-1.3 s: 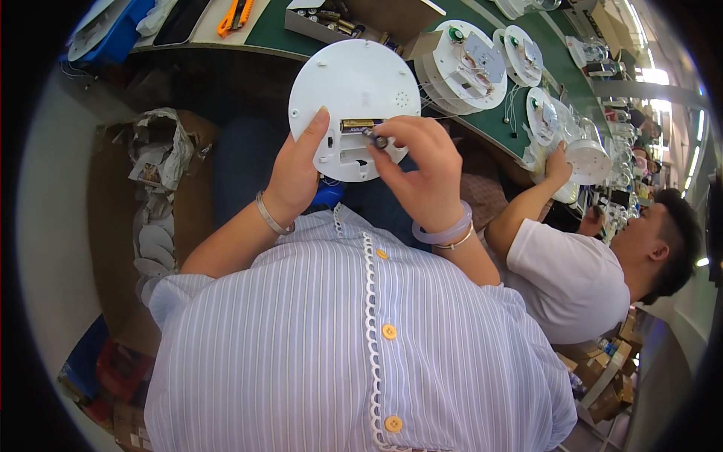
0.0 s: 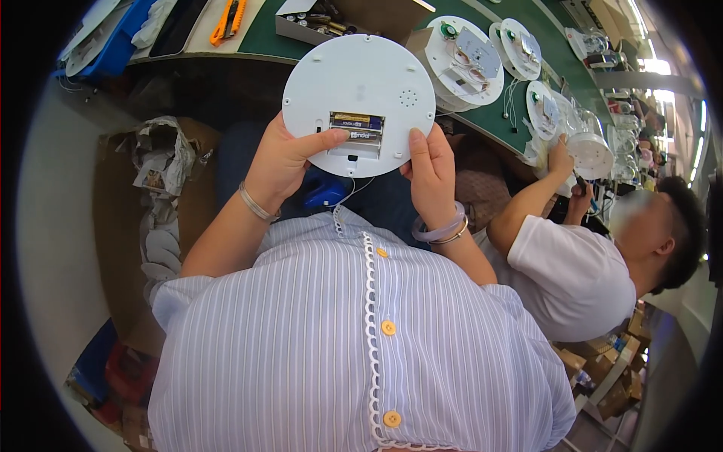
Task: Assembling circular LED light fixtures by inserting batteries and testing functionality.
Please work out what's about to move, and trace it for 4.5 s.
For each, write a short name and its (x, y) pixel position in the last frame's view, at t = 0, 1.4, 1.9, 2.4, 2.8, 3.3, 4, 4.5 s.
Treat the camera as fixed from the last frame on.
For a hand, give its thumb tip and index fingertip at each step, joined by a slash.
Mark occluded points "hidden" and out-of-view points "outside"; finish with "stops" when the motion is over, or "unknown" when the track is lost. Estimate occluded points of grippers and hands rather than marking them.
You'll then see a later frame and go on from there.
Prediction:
round white LED fixture base: (358, 104) (261, 84) (297, 84) (332, 106) (324, 102) (328, 97) (297, 89) (275, 58)
gold and blue AA battery: (359, 136) (275, 106) (315, 108) (326, 119) (334, 127) (339, 125) (307, 117) (281, 86)
gold and blue AA battery: hidden (335, 52) (352, 113) (355, 128) (350, 135) (350, 141) (310, 133) (287, 105)
left hand: (343, 136)/(335, 99) (240, 104)/(246, 87) (283, 111)/(288, 90) (306, 120)/(316, 106) (300, 112)/(309, 100) (293, 115)/(302, 95) (256, 108)/(270, 90) (203, 88)/(226, 61)
right hand: (415, 133)/(400, 123) (357, 53)/(353, 40) (376, 111)/(366, 102) (341, 132)/(349, 113) (364, 145)/(357, 124) (379, 125)/(402, 81) (339, 134)/(369, 72) (321, 200)/(316, 203)

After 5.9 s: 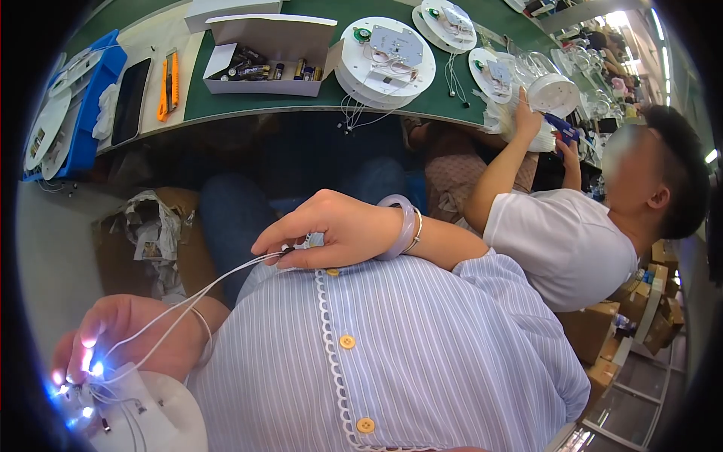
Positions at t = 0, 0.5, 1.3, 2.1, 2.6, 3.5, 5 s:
round white LED fixture base: (141, 416) (240, 192) (405, 47) (411, 45) (399, 52) stops
round white LED fixture base: hidden hidden hidden hidden hidden (183, 333) (258, 160)
gold and blue AA battery: hidden hidden hidden hidden hidden (328, 49) (366, 141)
left hand: (104, 408)/(73, 392) (258, 164)/(308, 149) (329, 176)/(344, 173) (263, 178)/(278, 172) (201, 200)/(211, 189) (200, 320)/(195, 314) (191, 183)/(175, 160)
right hand: (293, 269)/(263, 254) (319, 120)/(284, 100) (433, 18)/(428, 17) (450, 34)/(444, 34) (282, 53)/(285, 43) (325, 67)/(332, 49) (324, 157)/(317, 142)

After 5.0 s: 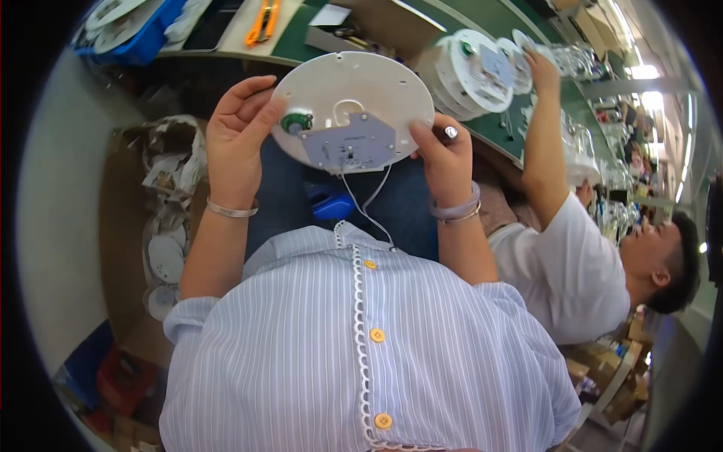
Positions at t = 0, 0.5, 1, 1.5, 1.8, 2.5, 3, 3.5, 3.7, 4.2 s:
round white LED fixture base: (352, 112) (368, 136) (373, 131) (380, 128) (384, 134) (394, 148) (380, 142) (346, 138) (329, 122) (318, 118)
gold and blue AA battery: (448, 133) (530, 216) (504, 191) (481, 171) (468, 160) (414, 153) (398, 153) (363, 150) (346, 123) (334, 114)
left hand: (278, 105)/(268, 78) (332, 147)/(347, 127) (315, 155)/(342, 128) (331, 150)/(350, 120) (347, 159)/(358, 130) (363, 159)/(373, 138) (335, 153)/(352, 131) (300, 150)/(325, 125) (287, 133)/(304, 111) (279, 132)/(291, 114)
right hand: (408, 134)/(404, 120) (489, 208)/(500, 207) (634, 324)/(620, 267) (654, 297)/(644, 244) (482, 161)/(469, 150) (427, 151)/(430, 133) (408, 149)/(415, 115) (370, 139)/(376, 107) (386, 58)/(389, 45) (368, 56)/(383, 51)

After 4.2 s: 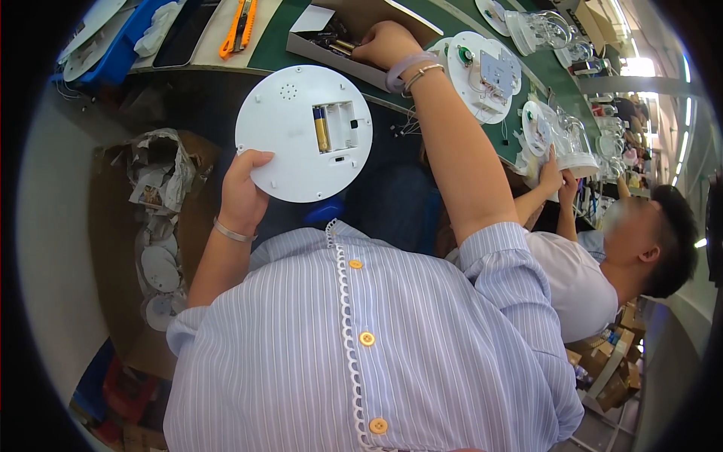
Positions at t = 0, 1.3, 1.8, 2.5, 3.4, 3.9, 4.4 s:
round white LED fixture base: (304, 133) (350, 133) (349, 141) (294, 128) (299, 125) (326, 130) (323, 138)
gold and blue AA battery: (321, 129) (370, 128) (370, 140) (309, 123) (313, 119) (349, 128) (345, 138)
gold and blue AA battery: hidden (387, 131) (385, 135) (323, 119) (328, 112) (362, 124) (359, 135)
gold and blue AA battery: hidden hidden hidden hidden (387, 52) (380, 122) (376, 136)
left hand: (263, 154)/(274, 130) (318, 159)/(327, 129) (307, 172)/(321, 140) (250, 159)/(262, 127) (254, 159)/(269, 126) (291, 164)/(302, 129) (276, 167)/(294, 132)
right hand: (356, 58)/(372, 50) (387, 146)/(403, 136) (387, 155)/(398, 119) (387, 85)/(393, 69) (387, 64)/(389, 43) (390, 130)/(386, 114) (378, 121)/(371, 95)

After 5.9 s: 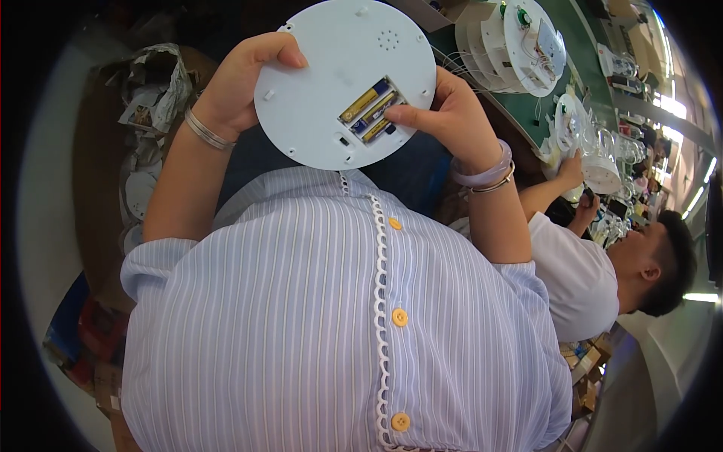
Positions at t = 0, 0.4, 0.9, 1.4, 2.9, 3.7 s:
round white LED fixture base: (345, 84) (358, 35) (50, 182) (81, 337) (399, 102) (547, 44)
gold and blue AA battery: (364, 101) (359, 15) hidden hidden (386, 88) hidden
gold and blue AA battery: (374, 112) (388, 22) hidden hidden (406, 105) hidden
gold and blue AA battery: (381, 124) (418, 31) hidden hidden (426, 123) hidden
left hand: (296, 53)/(328, 50) (239, 20)/(309, 7) (56, 109)/outside unknown
right hand: (393, 118)/(393, 77) (366, 152)/(346, 126) (437, 179)/(412, 176) (441, 180)/(438, 123) (515, 131)/(572, 99) (565, 95)/(559, 80)

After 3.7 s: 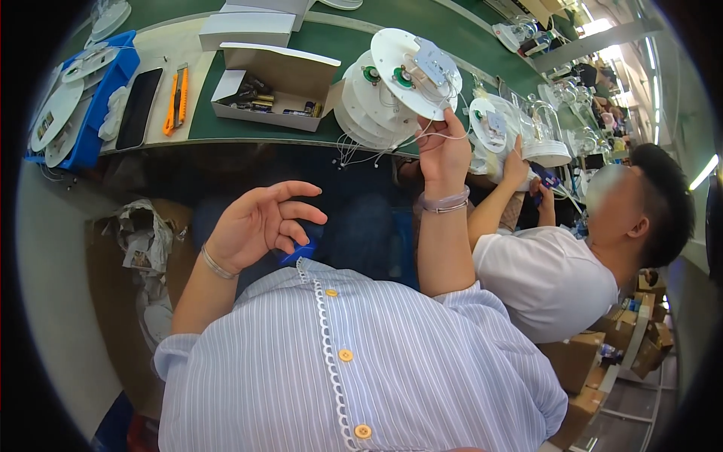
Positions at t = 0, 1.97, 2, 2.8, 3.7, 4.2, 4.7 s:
round white LED fixture base: (416, 73) (400, 79) (401, 80) (404, 78) stops
stack of white LED fixture bases: (376, 107) (376, 107) (376, 107) (376, 107) (376, 107) (376, 107) (390, 93)
left hand: (271, 183)/(313, 189) (365, 77)/(368, 93) (365, 76)/(368, 91) (343, 140)/(345, 158) (340, 177)/(348, 180) (268, 246)/(274, 247) (269, 245)/(275, 247)
right hand: (449, 110)/(438, 101) (419, 121)/(395, 137) (422, 123)/(397, 140) (400, 147)/(394, 150) (396, 149)/(399, 152) (380, 153)/(379, 149) (383, 152)/(380, 146)

